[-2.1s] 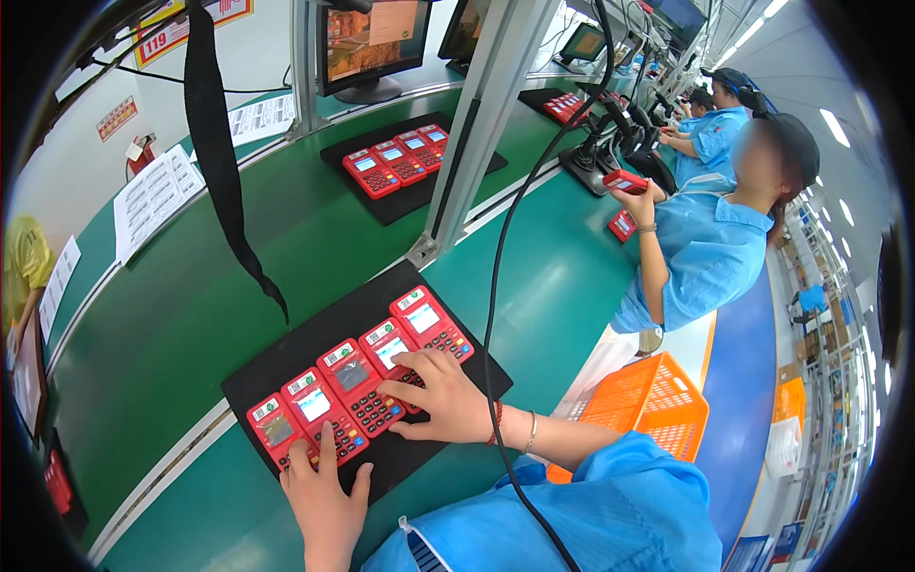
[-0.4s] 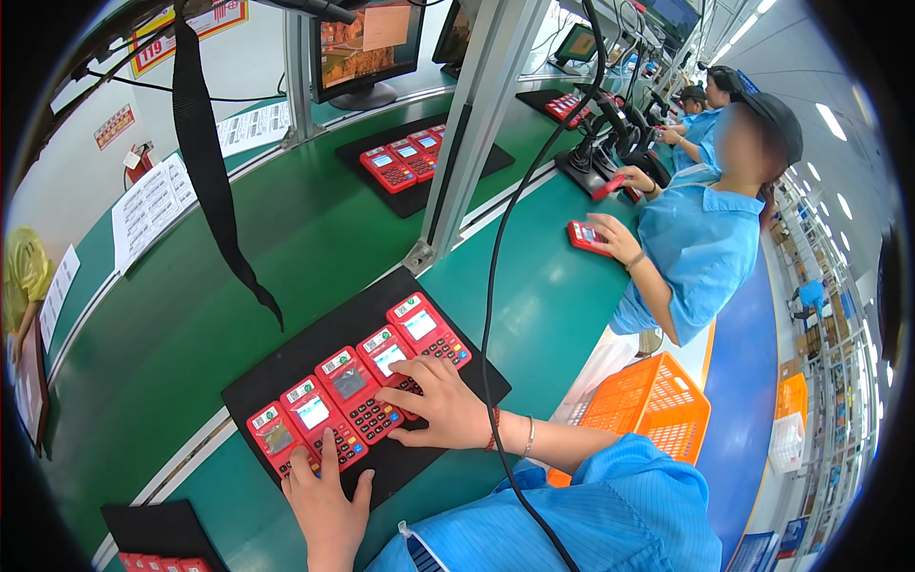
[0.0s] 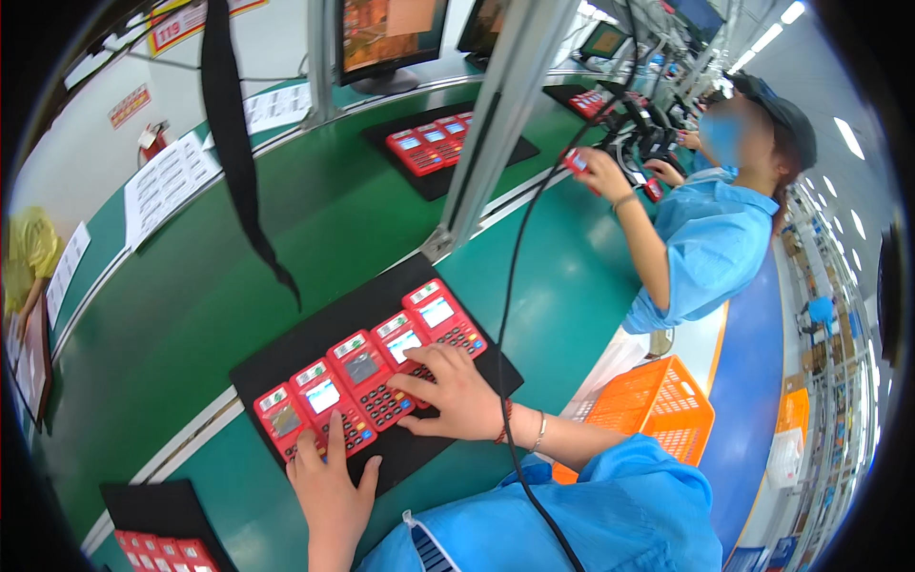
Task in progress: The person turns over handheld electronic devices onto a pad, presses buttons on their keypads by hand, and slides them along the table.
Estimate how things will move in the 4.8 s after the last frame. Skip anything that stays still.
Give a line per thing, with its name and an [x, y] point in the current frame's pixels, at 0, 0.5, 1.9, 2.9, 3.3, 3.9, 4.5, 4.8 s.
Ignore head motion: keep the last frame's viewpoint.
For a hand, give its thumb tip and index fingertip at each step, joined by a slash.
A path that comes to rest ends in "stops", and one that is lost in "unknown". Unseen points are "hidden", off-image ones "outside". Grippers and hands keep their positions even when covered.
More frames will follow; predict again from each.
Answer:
left hand: [367, 463]/[328, 417] [379, 463]/[339, 416] [408, 456]/[363, 420] [404, 435]/[362, 407] [384, 454]/[346, 432] [314, 441]/[267, 402] [324, 437]/[274, 400] [329, 437]/[278, 400]
right hand: [408, 420]/[393, 381] [415, 418]/[399, 381] [473, 420]/[448, 363] [447, 408]/[425, 366] [433, 397]/[414, 369] [475, 328]/[476, 299] [418, 383]/[411, 328] [412, 382]/[404, 326]

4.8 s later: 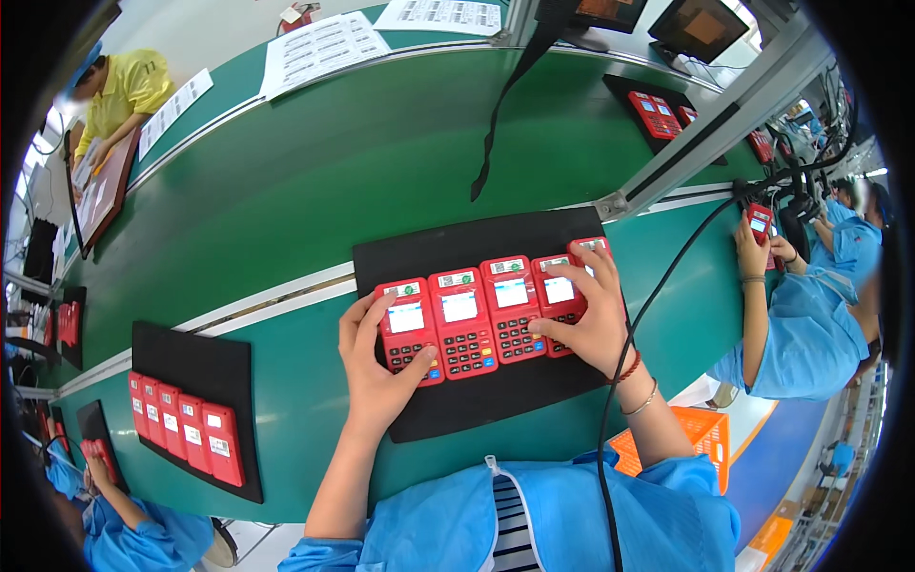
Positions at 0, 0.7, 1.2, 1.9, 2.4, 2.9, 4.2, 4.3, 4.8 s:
left hand: [428, 352]/[393, 296] [422, 373]/[391, 301] [419, 368]/[391, 302] [502, 347]/[495, 282] [517, 347]/[519, 283] [519, 339]/[514, 279] [523, 325]/[512, 271] [518, 328]/[509, 270] unknown
right hand: [534, 328]/[551, 270] [481, 359]/[480, 310] [480, 357]/[481, 313] [574, 335]/[603, 270] [565, 340]/[590, 277] [568, 336]/[596, 275] [603, 324]/[612, 283] [602, 323]/[612, 283] [612, 299]/[619, 272]

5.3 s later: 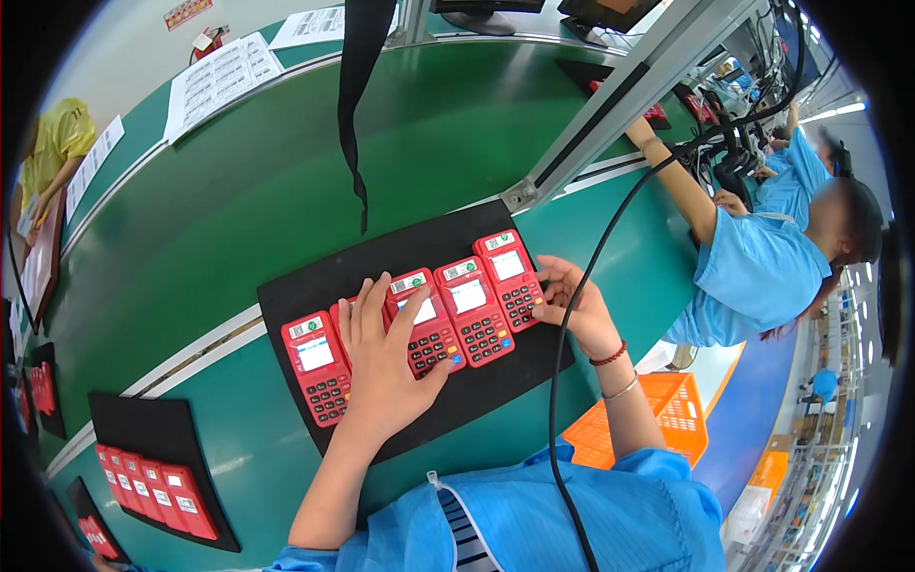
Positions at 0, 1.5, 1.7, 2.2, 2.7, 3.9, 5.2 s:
black pad: [409, 332] [409, 332] [399, 324] [332, 161] stops
red keypad terminal: [320, 368] [320, 368] [305, 357] [240, 171] [232, 180] stops
red keypad terminal: [367, 349] [367, 349] [352, 338] [276, 155] [279, 164] stops
red keypad terminal: [425, 323] [425, 323] [411, 310] [321, 141] [325, 148] stops
red keypad terminal: [473, 310] [473, 310] [462, 296] [362, 132] [376, 137] stops
red keypad terminal: [512, 279] [514, 279] [503, 265] [406, 117] [425, 122] stops
black pad: [159, 470] [159, 470] [159, 470] [173, 451] [313, 397] [390, 356] [390, 356]
red keypad terminal: [110, 473] [110, 473] [110, 473] [123, 460] [239, 466] [341, 415] [294, 390]
red keypad terminal: [124, 479] [124, 479] [124, 479] [140, 467] [273, 441] [383, 391] [345, 374]
red keypad terminal: [142, 486] [142, 486] [142, 486] [159, 468] [312, 427] [419, 345] [419, 345]
red keypad terminal: [163, 493] [163, 493] [163, 493] [182, 472] [355, 414] [497, 337] [474, 325]
red keypad terminal: [189, 502] [189, 502] [189, 502] [210, 476] [403, 393] [528, 300] [528, 300]
left hand: [443, 364]/[424, 290] [343, 369]/[319, 318] [148, 401]/[129, 380] [120, 458]/[114, 464] [251, 456]/[207, 446] [346, 449]/[316, 413] [364, 418]/[330, 386]
right hand: [532, 310]/[534, 265] [527, 372]/[540, 339] [501, 387]/[509, 354] [395, 208]/[400, 185] [438, 349]/[439, 311] [423, 401]/[406, 366] [493, 342]/[479, 308]

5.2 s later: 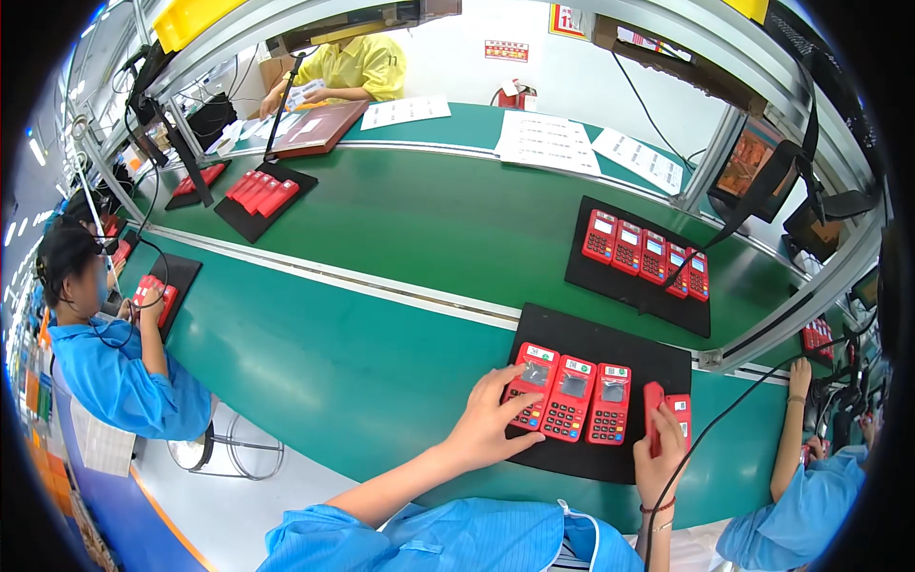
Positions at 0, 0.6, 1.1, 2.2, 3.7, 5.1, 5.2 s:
red keypad terminal: [679, 423] [676, 427] [664, 426] [672, 405] stops
left hand: [538, 437]/[544, 397] [546, 444]/[558, 413] [576, 450]/[585, 423] [509, 426]/[526, 413] [547, 453]/[559, 411] [559, 446]/[578, 405] [559, 447]/[578, 405]
right hand: [647, 442]/[656, 413] [670, 451]/[683, 425] [672, 437]/[680, 417] [658, 456]/[669, 425] [622, 476]/[645, 426] [629, 477]/[655, 425] [629, 477]/[655, 425]

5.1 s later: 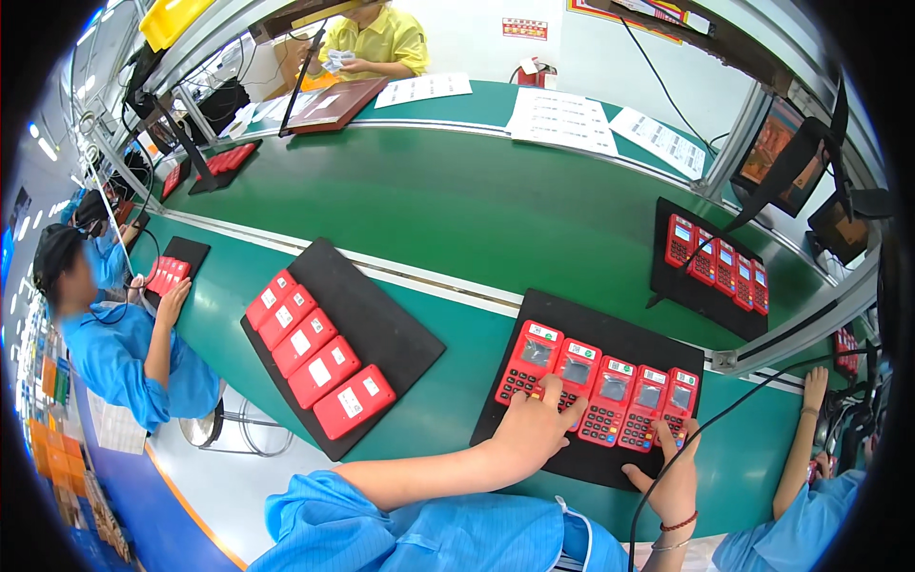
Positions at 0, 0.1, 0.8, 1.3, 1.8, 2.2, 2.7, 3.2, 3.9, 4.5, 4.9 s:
left hand: [558, 439]/[580, 398] [558, 439]/[580, 398] [557, 442]/[578, 399] [551, 443]/[570, 401] [549, 442]/[568, 401] [548, 444]/[568, 402] [542, 447]/[560, 396] stops
right hand: [627, 477]/[660, 425] [627, 477]/[660, 426] [629, 476]/[661, 427] [623, 473]/[653, 424] [623, 473]/[653, 424] [624, 472]/[653, 424] [599, 451]/[621, 418] stops

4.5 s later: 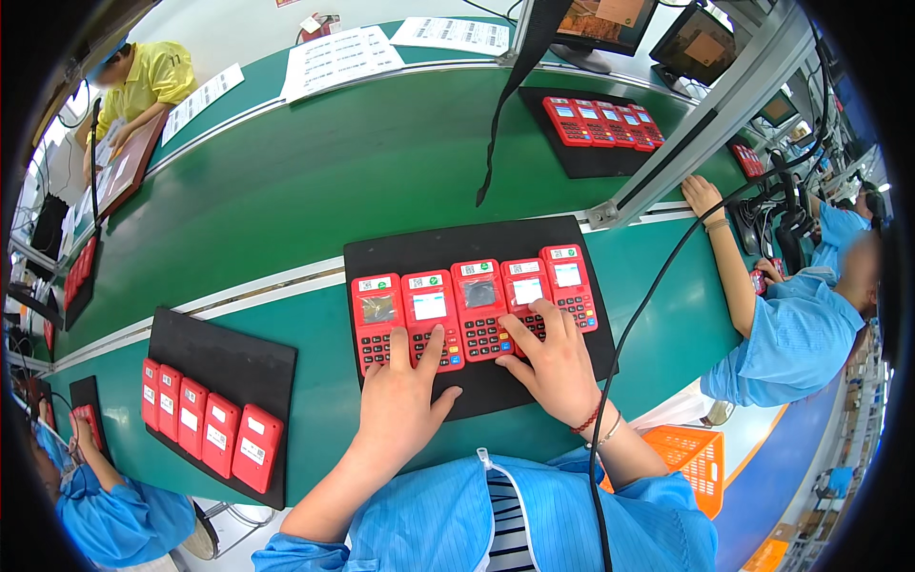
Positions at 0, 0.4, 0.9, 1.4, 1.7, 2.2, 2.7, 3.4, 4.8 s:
left hand: [447, 391]/[434, 330] [447, 391]/[434, 330] [448, 391]/[435, 327] [448, 392]/[436, 328] [448, 391]/[436, 327] [448, 392]/[435, 328] [421, 387]/[425, 335] [427, 392]/[424, 332] [432, 389]/[428, 329]

